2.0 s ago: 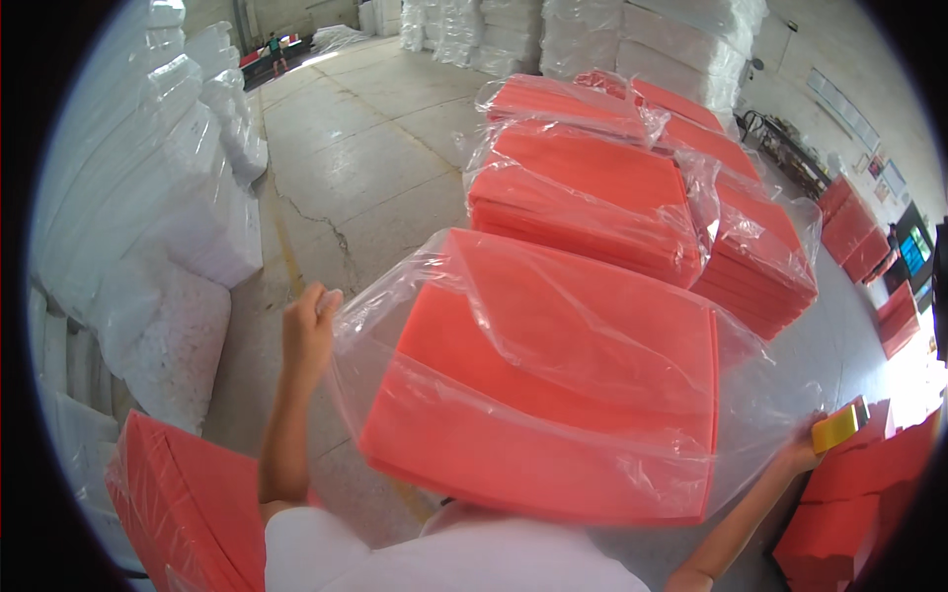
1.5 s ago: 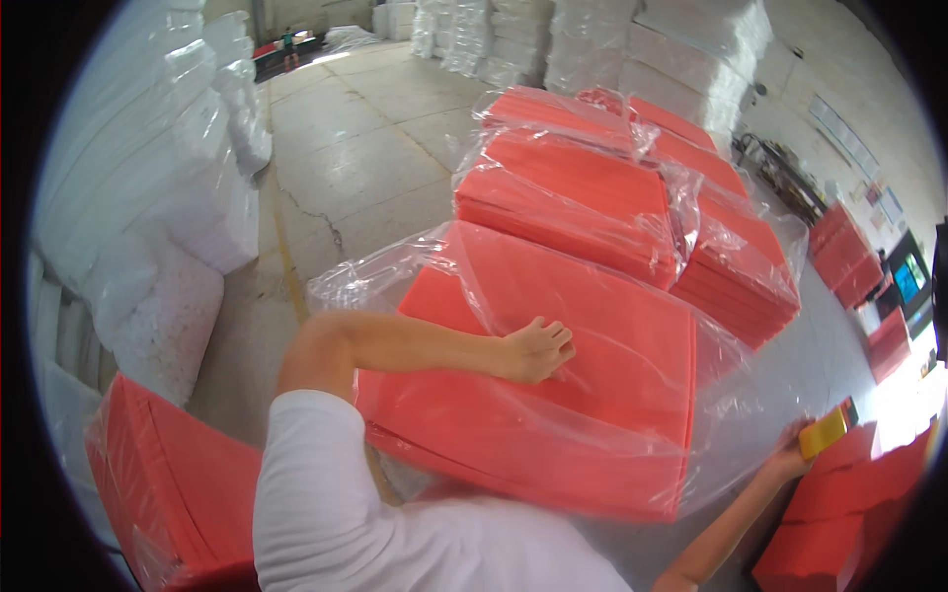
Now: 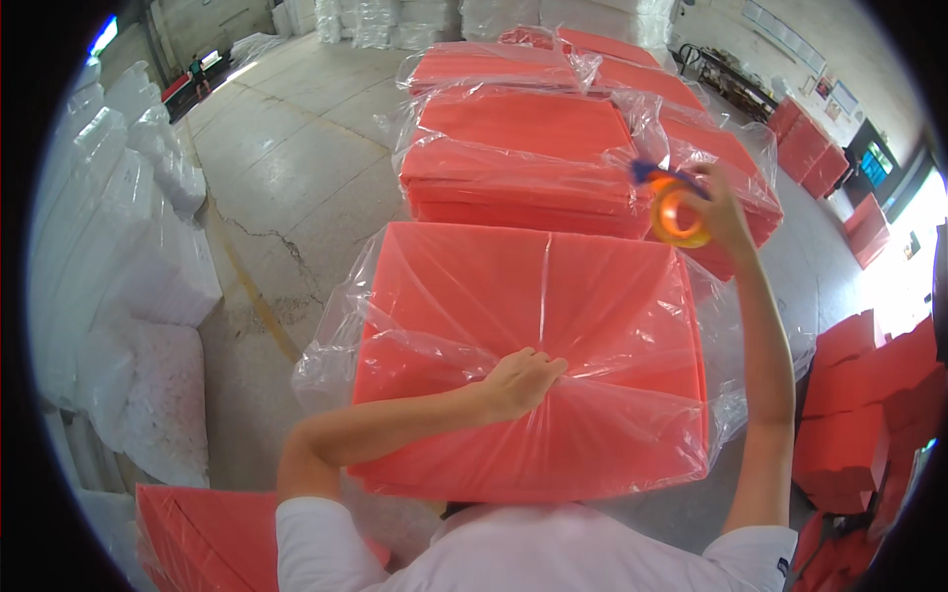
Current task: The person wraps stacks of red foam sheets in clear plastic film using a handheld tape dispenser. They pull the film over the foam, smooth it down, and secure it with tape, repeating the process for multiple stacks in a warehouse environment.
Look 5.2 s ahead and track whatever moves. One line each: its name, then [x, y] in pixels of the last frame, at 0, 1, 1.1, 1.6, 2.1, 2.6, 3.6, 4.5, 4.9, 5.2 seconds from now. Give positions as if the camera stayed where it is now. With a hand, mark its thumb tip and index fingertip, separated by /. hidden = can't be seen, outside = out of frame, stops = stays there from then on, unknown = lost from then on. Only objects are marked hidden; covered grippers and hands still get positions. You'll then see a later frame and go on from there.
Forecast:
blue and orange tape dispenser with yellow tape: [674, 204] [657, 549] [680, 539] [660, 327] [577, 202] [589, 470] [617, 469] [533, 271] [697, 311] [626, 314]
stack of red foam sheets in clear plastic: [533, 355] [539, 362] [547, 363] [535, 376] [503, 355] [524, 386] [547, 408] [540, 383] [538, 382] [594, 391]
left hand: [557, 381]/[550, 377] [539, 332]/[533, 329] [542, 331]/[535, 328] [540, 353]/[537, 351] [551, 366]/[548, 367] [548, 351]/[539, 345] [358, 334]/[320, 310] [342, 332]/[351, 322] [233, 311]/[227, 293] [227, 312]/[203, 294]
right hand: [686, 190]/[698, 165] [641, 545]/[680, 511] [665, 538]/[700, 507] [653, 294]/[678, 294] [544, 178]/[569, 184] [554, 501]/[614, 457] [632, 490]/[597, 469] [555, 281]/[505, 293] [732, 308]/[683, 317] [649, 321]/[596, 344]

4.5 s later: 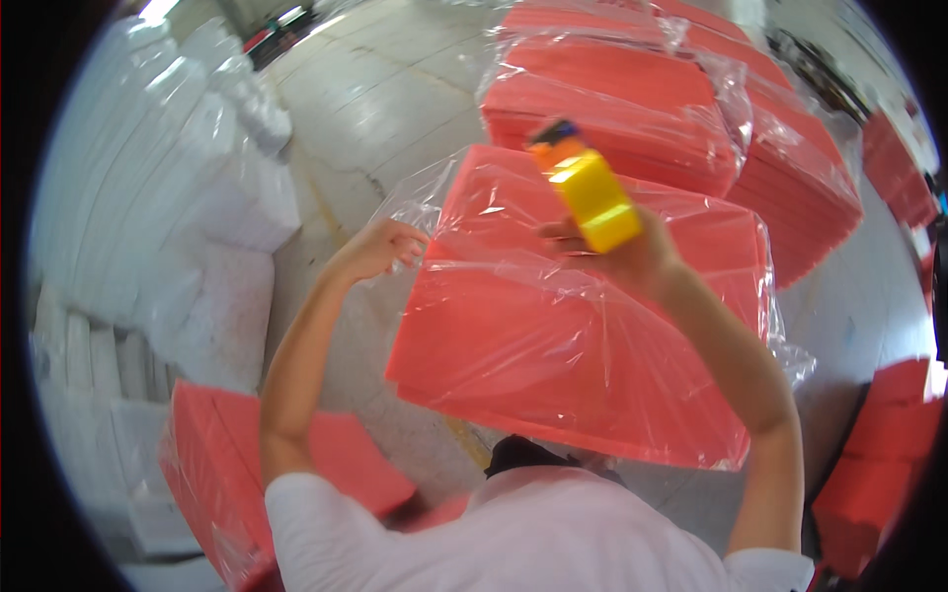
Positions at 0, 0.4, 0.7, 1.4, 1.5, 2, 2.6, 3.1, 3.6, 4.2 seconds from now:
blue and orange tape dispenser with yellow tape: [587, 188] [757, 262] [680, 245] [592, 159] [627, 128] [372, 202] [760, 278] [771, 283] [778, 289] [793, 365]
stack of red foam sheets in clear plastic: [585, 311] [587, 317] [635, 316] [568, 307] [568, 308] [543, 310] [607, 329] [743, 368] [685, 356] [647, 339]
left hand: [398, 243]/[409, 237] [295, 221]/[291, 204] [289, 220]/[269, 206] [508, 218]/[510, 219] [578, 248]/[573, 250] [549, 327]/[532, 278] [547, 336]/[533, 301] [757, 378]/[780, 340] [656, 329]/[651, 337] [658, 299]/[611, 284]
right hand: [608, 200]/[557, 209] [793, 264]/[743, 269] [704, 257]/[647, 274] [599, 173]/[564, 180] [636, 148]/[611, 141] [346, 210]/[360, 185] [763, 290]/[733, 254] [777, 299]/[758, 252] [788, 303]/[768, 256] [800, 376]/[799, 346]

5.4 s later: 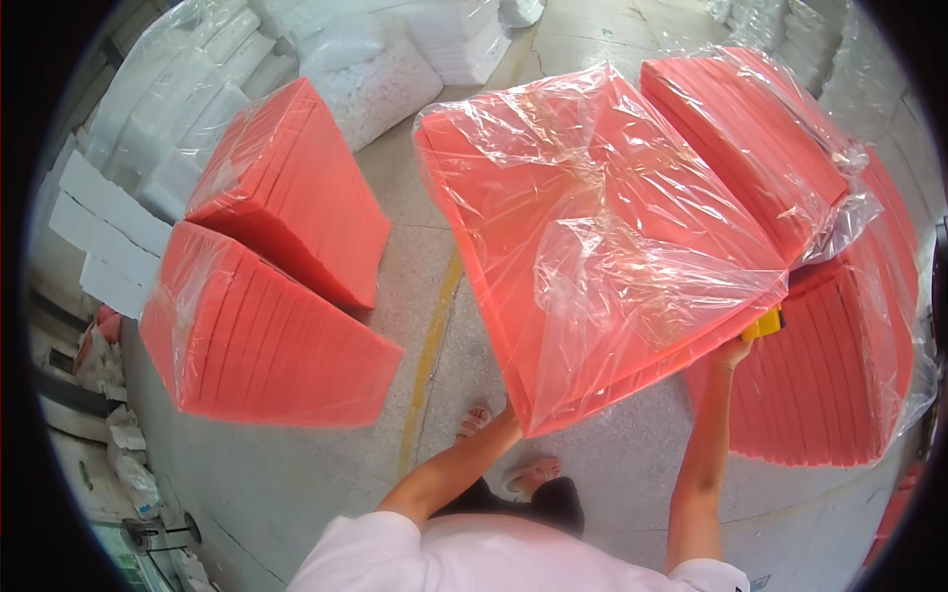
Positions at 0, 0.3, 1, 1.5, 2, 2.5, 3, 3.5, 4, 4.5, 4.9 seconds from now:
blue and orange tape dispenser with yellow tape: [763, 323] [804, 213] [677, 497] [676, 492] [675, 542] outside [688, 581] [714, 505] [695, 506] [701, 531] [652, 533]
stack of red foam sheets in clear plastic: [592, 244] [508, 234] [534, 367] [586, 422] [623, 451] [631, 448] [652, 462] [669, 480] [655, 491] [610, 456] [554, 424]
left hand: [527, 359]/[548, 360] [454, 346]/[486, 353] [510, 415]/[516, 384] [574, 353]/[569, 323] [663, 458]/[671, 432] [662, 422]/[658, 394] [679, 457]/[683, 431] [682, 544]/[676, 528] [682, 522]/[673, 504] [680, 508]/[676, 501] [615, 493]/[612, 479]
right hand: [755, 323]/[747, 302] [780, 220]/[769, 201] [668, 504]/[656, 488] [672, 498]/[673, 491] [665, 548]/[659, 531] outside/[620, 587] outside/[692, 580] [715, 516]/[728, 499] [697, 522]/[700, 503] [701, 542]/[707, 527] [652, 544]/[657, 526]

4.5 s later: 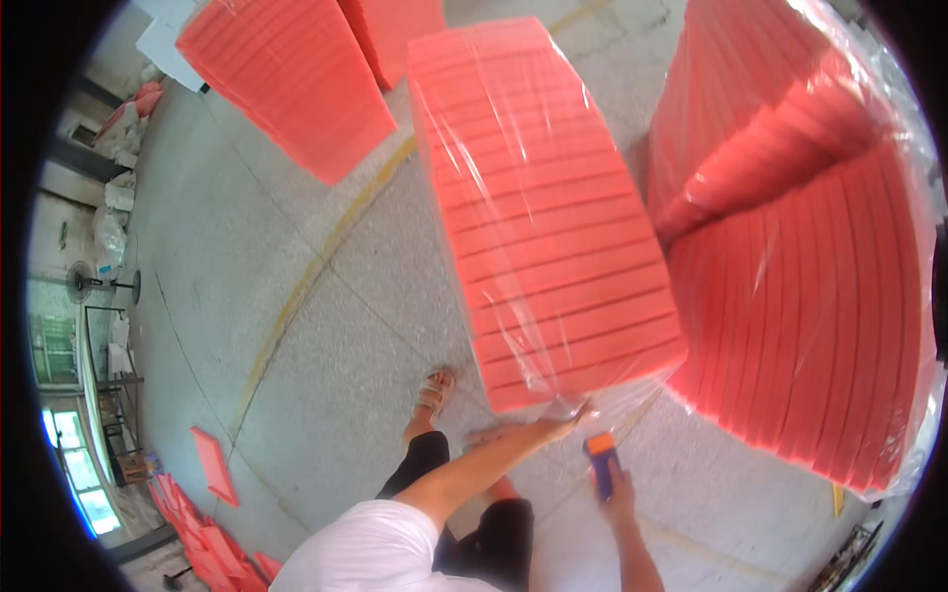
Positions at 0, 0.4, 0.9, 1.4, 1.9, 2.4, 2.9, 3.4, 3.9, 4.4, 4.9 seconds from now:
blue and orange tape dispenser with yellow tape: [603, 465] [542, 362] outside outside outside outside outside [571, 25] outside outside [715, 9]
stack of red foam sheets in clear plastic: [541, 222] [488, 92] outside outside outside outside outside outside outside outside outside
left hand: [595, 408]/[594, 400] [520, 253]/[528, 240] outside outside outside outside outside outside outside outside outside
right hand: [596, 482]/[613, 463] [532, 383]/[556, 351] outside outside outside outside outside [567, 17]/[580, 25] outside outside [715, 7]/[717, 15]

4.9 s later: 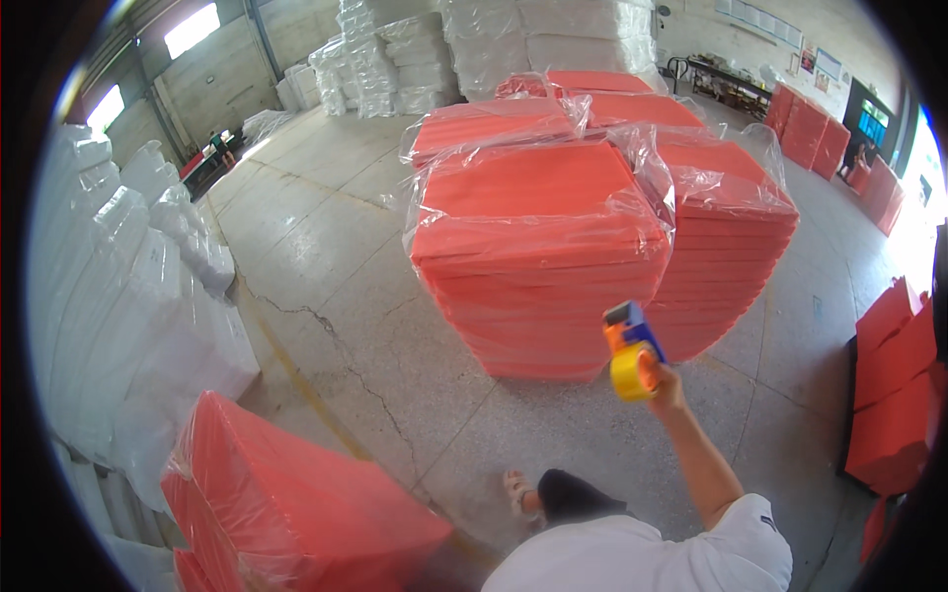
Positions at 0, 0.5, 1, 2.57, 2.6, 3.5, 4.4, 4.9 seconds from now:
blue and orange tape dispenser with yellow tape: [633, 352] [647, 157] [675, 149] [781, 239] [782, 246] [764, 276] [527, 166] [443, 281]
stack of red foam sheets in clear plastic: [536, 252] [536, 252] [532, 229] [497, 284] [498, 287] [495, 295] [492, 303] [487, 302]
left hand: [291, 545]/[258, 534] [397, 214]/[367, 219] [379, 227]/[374, 229] [478, 265]/[485, 260] [476, 270]/[479, 266] [473, 271]/[477, 272] [488, 271]/[490, 270] [495, 262]/[485, 264]
right hand: [652, 356]/[637, 352] [659, 162]/[655, 158] [687, 155]/[685, 150] [774, 243]/[763, 239] [776, 248]/[765, 243] [762, 281]/[750, 282] [511, 154]/[527, 160] [416, 308]/[459, 266]

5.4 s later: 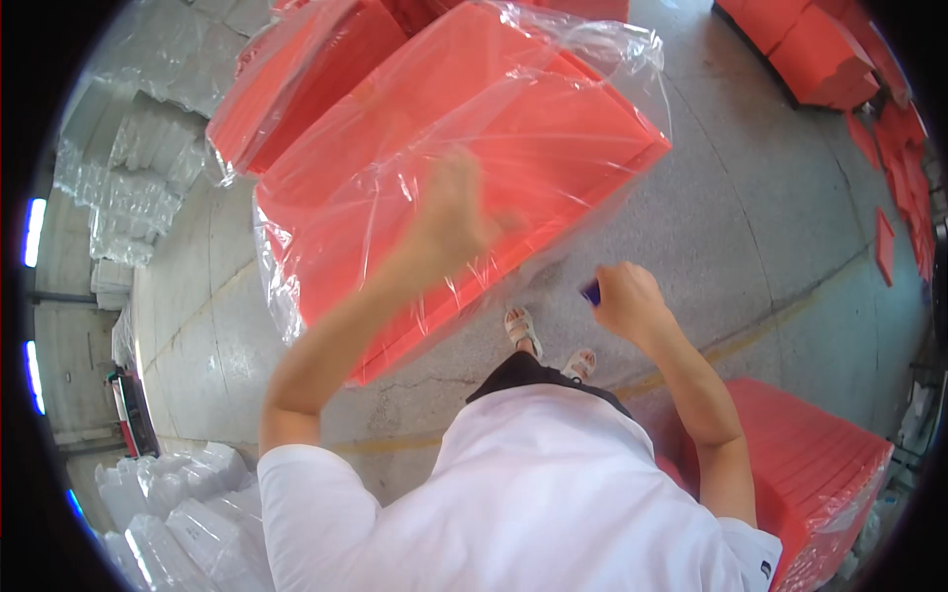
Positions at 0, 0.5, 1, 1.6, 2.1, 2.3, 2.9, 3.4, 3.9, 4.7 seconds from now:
blue and orange tape dispenser with yellow tape: [592, 293] [552, 178] [308, 193] [426, 11] [252, 184] [233, 291] [382, 38] [460, 9] [467, 9] outside
stack of red foam sheets in clear plastic: [452, 185] [452, 185] [447, 188] [414, 169] [397, 191] [380, 204] [397, 185] [489, 59] outside [465, 169]
left hand: [490, 212]/[459, 154] [276, 288]/[251, 302] [304, 338]/[323, 308] [334, 215]/[324, 183] [374, 245]/[317, 235] [374, 250]/[323, 251] [371, 249]/[333, 243] [635, 79]/[595, 37] [670, 5]/[666, 5] [452, 154]/[453, 174]
right hand: [594, 309]/[596, 281] [583, 190]/[544, 200] [319, 185]/[310, 209] outside/[435, 17] [246, 191]/[224, 175] [224, 307]/[217, 287] [398, 31]/[356, 46] [469, 8]/[424, 14] [471, 7]/[430, 17] outside

